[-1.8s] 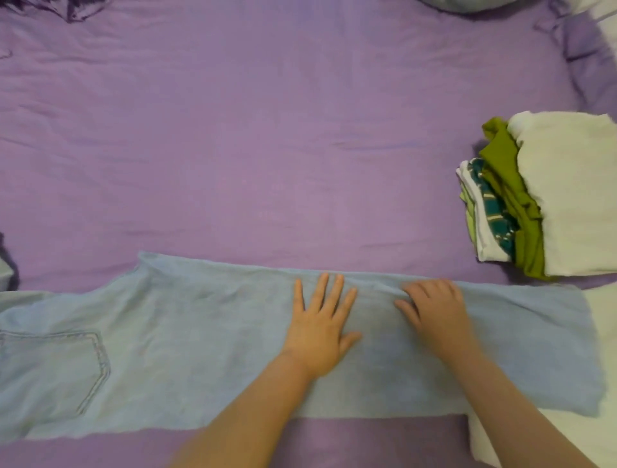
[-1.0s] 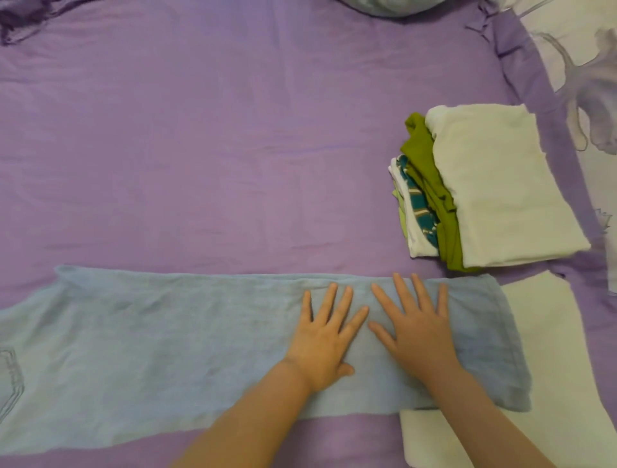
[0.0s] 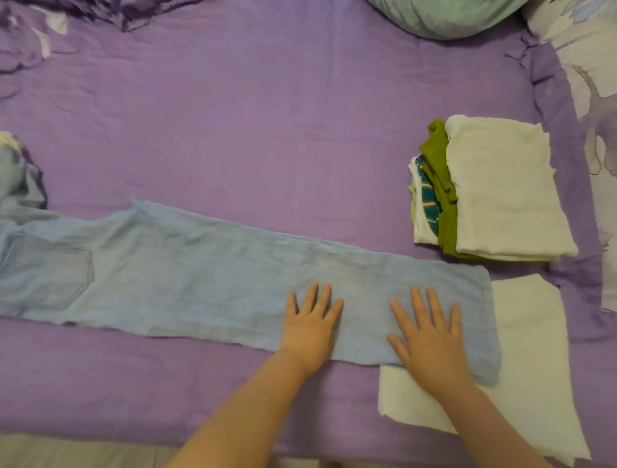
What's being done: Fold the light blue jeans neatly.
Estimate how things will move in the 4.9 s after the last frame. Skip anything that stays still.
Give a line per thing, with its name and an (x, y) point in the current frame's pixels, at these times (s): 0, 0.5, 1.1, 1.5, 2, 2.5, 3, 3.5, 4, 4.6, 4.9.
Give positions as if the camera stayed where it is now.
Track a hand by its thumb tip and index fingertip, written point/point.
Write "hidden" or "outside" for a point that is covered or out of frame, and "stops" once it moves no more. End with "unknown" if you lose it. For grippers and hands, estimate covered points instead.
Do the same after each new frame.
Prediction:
light blue jeans with colorful cartoon patch: (231, 285) (231, 285) (231, 285) (205, 264) (225, 268) (191, 259) (179, 268) (285, 277) (318, 299) stops
left hand: (332, 326)/(339, 294) (235, 318)/(238, 292) outside outside (17, 266)/(19, 255) outside outside (118, 262)/(128, 233) (192, 269)/(184, 238) (199, 272)/(190, 240) (198, 268)/(190, 237)
right hand: (393, 326)/(398, 306) (285, 328)/(285, 299) (92, 307)/(82, 272) (82, 302)/(77, 276) outside/(43, 231) outside outside (176, 281)/(178, 265) (215, 281)/(237, 260) (222, 277)/(246, 249) (224, 270)/(245, 246)

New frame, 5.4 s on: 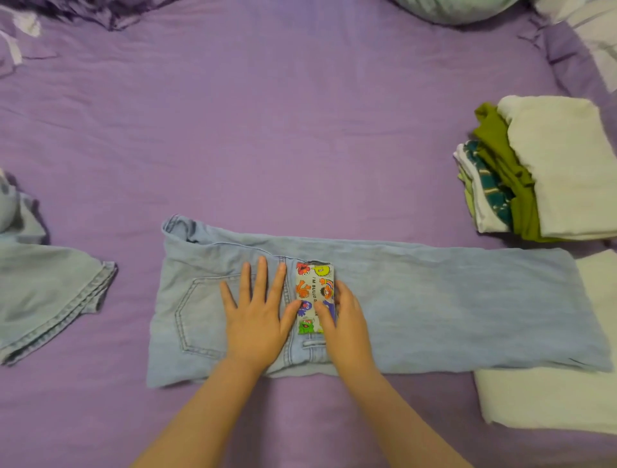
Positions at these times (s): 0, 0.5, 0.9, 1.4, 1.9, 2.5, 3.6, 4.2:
light blue jeans with colorful cartoon patch: (376, 307) (376, 307) (376, 307) (378, 312) (377, 311) (364, 311) (358, 302) (412, 300)
left hand: (299, 299)/(279, 267) (296, 297)/(278, 264) (223, 276)/(215, 250) (229, 257)/(218, 237) (222, 248)/(212, 246) (196, 241)/(196, 221) (164, 284)/(138, 278) (281, 253)/(356, 264)
right hand: (318, 299)/(331, 275) (310, 298)/(335, 270) (282, 287)/(309, 256) (305, 294)/(324, 266) (309, 292)/(323, 274) (265, 289)/(287, 266) (221, 324)/(241, 288) (349, 284)/(338, 222)

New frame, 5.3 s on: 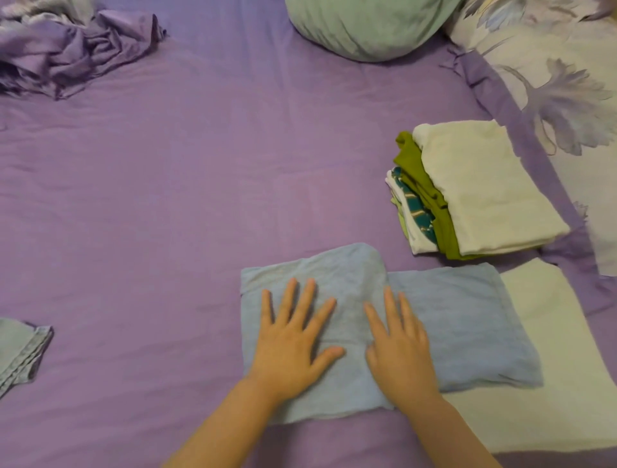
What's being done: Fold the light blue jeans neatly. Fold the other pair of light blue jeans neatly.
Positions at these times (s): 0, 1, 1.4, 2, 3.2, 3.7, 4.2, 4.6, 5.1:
light blue jeans with colorful cartoon patch: (376, 333) (370, 343) (429, 357) (474, 325) (545, 370) (551, 367) stops
left hand: (340, 346)/(330, 297) (244, 309)/(249, 296) (331, 296)/(351, 265) (400, 329)/(376, 312) (529, 366)/(473, 340) (537, 361)/(525, 315) (521, 347)/(502, 299) (468, 369)/(430, 318) (96, 446)/(85, 407)
right hand: (371, 345)/(368, 309) (270, 351)/(293, 308) (328, 351)/(385, 291) (534, 339)/(526, 294) (606, 362)/(593, 341) (538, 365)/(538, 322) (544, 343)/(529, 306) (522, 358)/(514, 311) (271, 336)/(291, 288)

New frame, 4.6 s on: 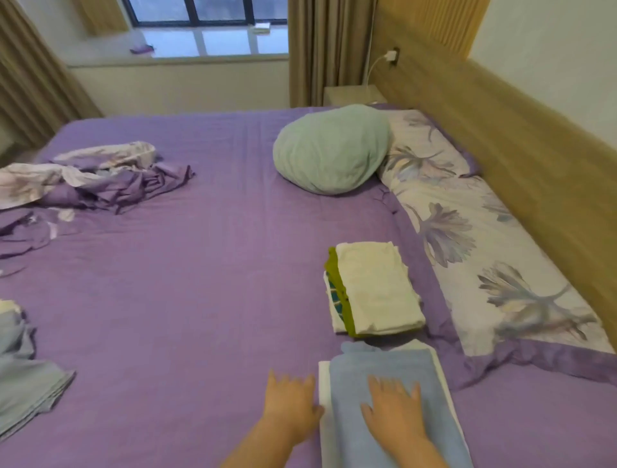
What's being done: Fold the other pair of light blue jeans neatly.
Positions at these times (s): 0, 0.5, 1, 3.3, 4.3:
faded light blue jeans: (24, 371) (24, 371) (24, 371) (5, 325) (107, 289)
left hand: (320, 400)/(310, 370) (111, 393)/(106, 384) outside outside outside
right hand: (362, 399)/(369, 369) (191, 354)/(209, 336) outside outside outside

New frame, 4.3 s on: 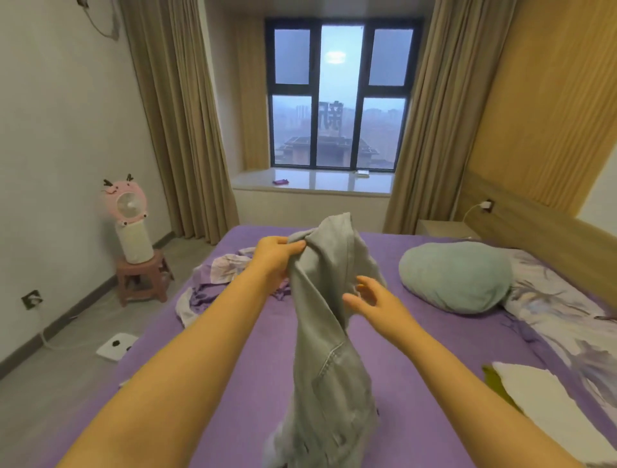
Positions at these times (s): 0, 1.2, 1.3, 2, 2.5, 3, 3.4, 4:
faded light blue jeans: (330, 362) (356, 357) (355, 359) (356, 349) (381, 340) (402, 357) (414, 363) outside
left hand: (305, 244)/(305, 245) (373, 319)/(350, 270) (354, 301)/(362, 283) (378, 262)/(391, 263) (352, 282)/(361, 272) (362, 283)/(353, 277) (366, 280)/(366, 270) (321, 435)/(311, 433)
right hand: (342, 296)/(352, 275) (396, 265)/(395, 255) (398, 267)/(399, 252) (390, 251)/(406, 252) (443, 228)/(451, 232) (476, 283)/(485, 278) (491, 302)/(527, 297) (408, 428)/(409, 425)

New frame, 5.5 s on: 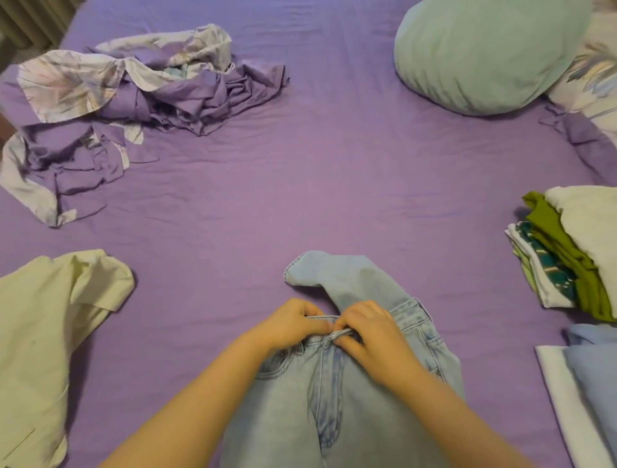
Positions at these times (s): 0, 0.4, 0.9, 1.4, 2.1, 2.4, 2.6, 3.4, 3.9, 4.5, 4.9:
faded light blue jeans: (342, 405) (342, 390) (339, 384) (339, 364) (339, 349) (352, 402) (383, 455) hidden hidden hidden hidden
left hand: (334, 327)/(326, 336) (348, 338)/(326, 339) (342, 336)/(329, 337) (307, 345)/(320, 315) (285, 334)/(282, 322) (296, 310)/(278, 304) (300, 319)/(249, 317) unknown
right hand: (331, 334)/(333, 330) (331, 333)/(333, 324) (337, 333)/(332, 322) (347, 342)/(345, 304) (387, 344)/(400, 329) (434, 334)/(445, 341) (511, 306)/(524, 293) unknown

